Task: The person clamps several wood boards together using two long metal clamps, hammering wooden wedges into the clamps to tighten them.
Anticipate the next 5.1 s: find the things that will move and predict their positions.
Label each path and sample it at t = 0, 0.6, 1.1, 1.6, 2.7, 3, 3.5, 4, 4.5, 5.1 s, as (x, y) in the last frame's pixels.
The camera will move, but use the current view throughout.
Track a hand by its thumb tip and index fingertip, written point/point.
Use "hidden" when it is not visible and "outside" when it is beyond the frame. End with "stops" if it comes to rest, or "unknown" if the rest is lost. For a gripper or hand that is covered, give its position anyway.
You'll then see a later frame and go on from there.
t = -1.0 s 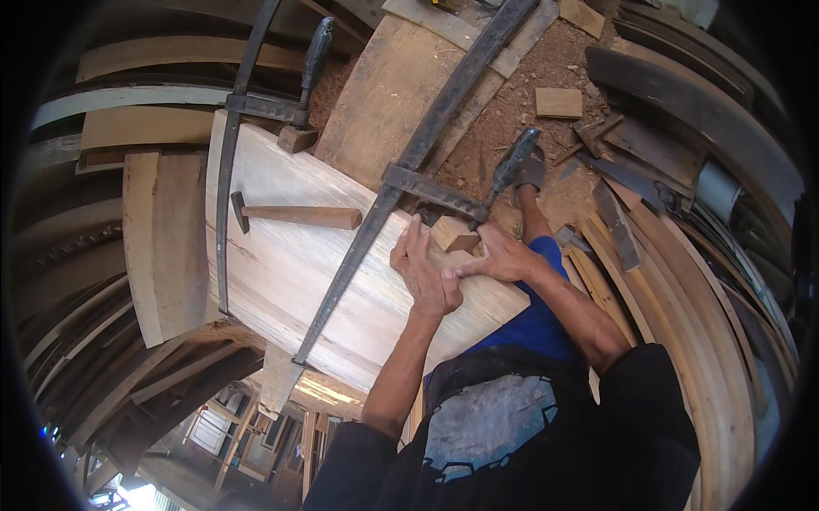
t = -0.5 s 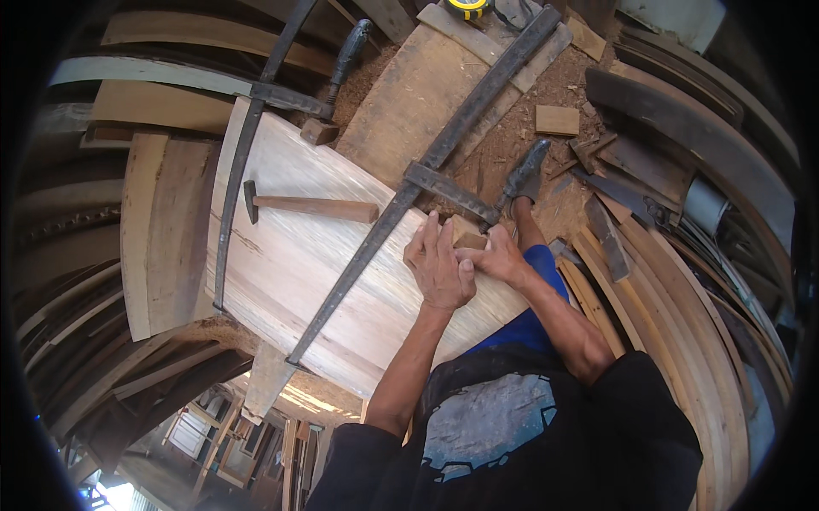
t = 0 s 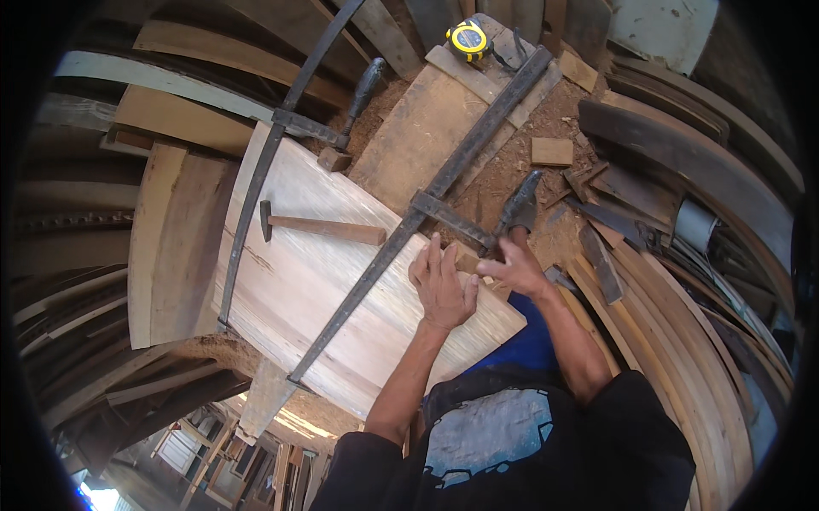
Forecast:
wooden-handled hammer: (316, 226) (310, 229) (338, 254) (543, 266) (534, 252) (543, 244) (519, 271) (536, 261) (578, 259) (357, 239)
left hand: (470, 272)/(450, 244) (467, 267)/(451, 234) (465, 267)/(452, 235) (456, 262)/(448, 239) (454, 261)/(447, 241) (454, 260)/(447, 239) (453, 258)/(445, 237) (452, 260)/(445, 238) (458, 258)/(449, 234) (377, 403)/(379, 420)
right hand: (483, 262)/(483, 246) (357, 236)/(356, 217) (422, 291)/(405, 258) (548, 266)/(540, 250) (527, 249)/(520, 237) (540, 248)/(533, 236) (530, 265)/(520, 254) (536, 265)/(525, 256) (565, 264)/(559, 252) (379, 237)/(373, 205)

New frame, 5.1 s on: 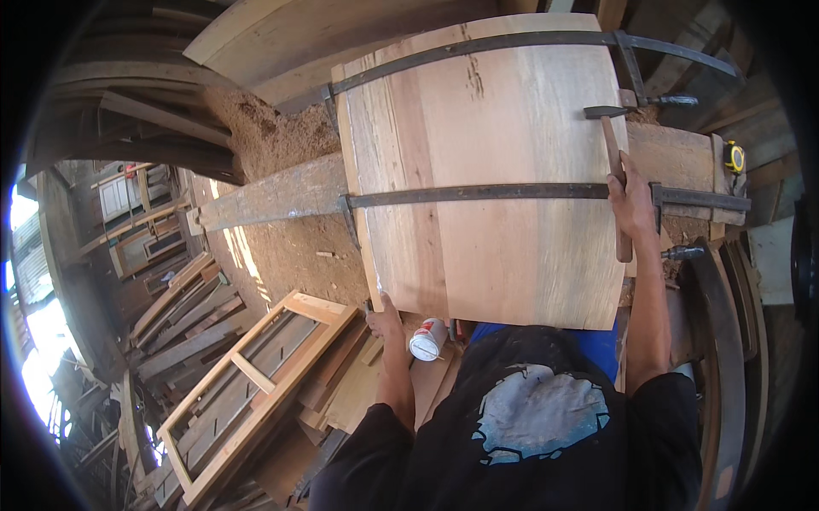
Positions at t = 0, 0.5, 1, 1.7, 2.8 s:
long metal bar clamp: (550, 192) (550, 192) (550, 192) (575, 191) (571, 202)
left hand: (391, 290)/(371, 305) (381, 298)/(391, 292) (376, 292)/(384, 284) (379, 299)/(385, 294) (370, 250)/(383, 251)
right hand: (617, 181)/(624, 158) (691, 231)/(696, 216) (694, 280)/(693, 278) (688, 226)/(683, 236) (708, 242)/(701, 242)

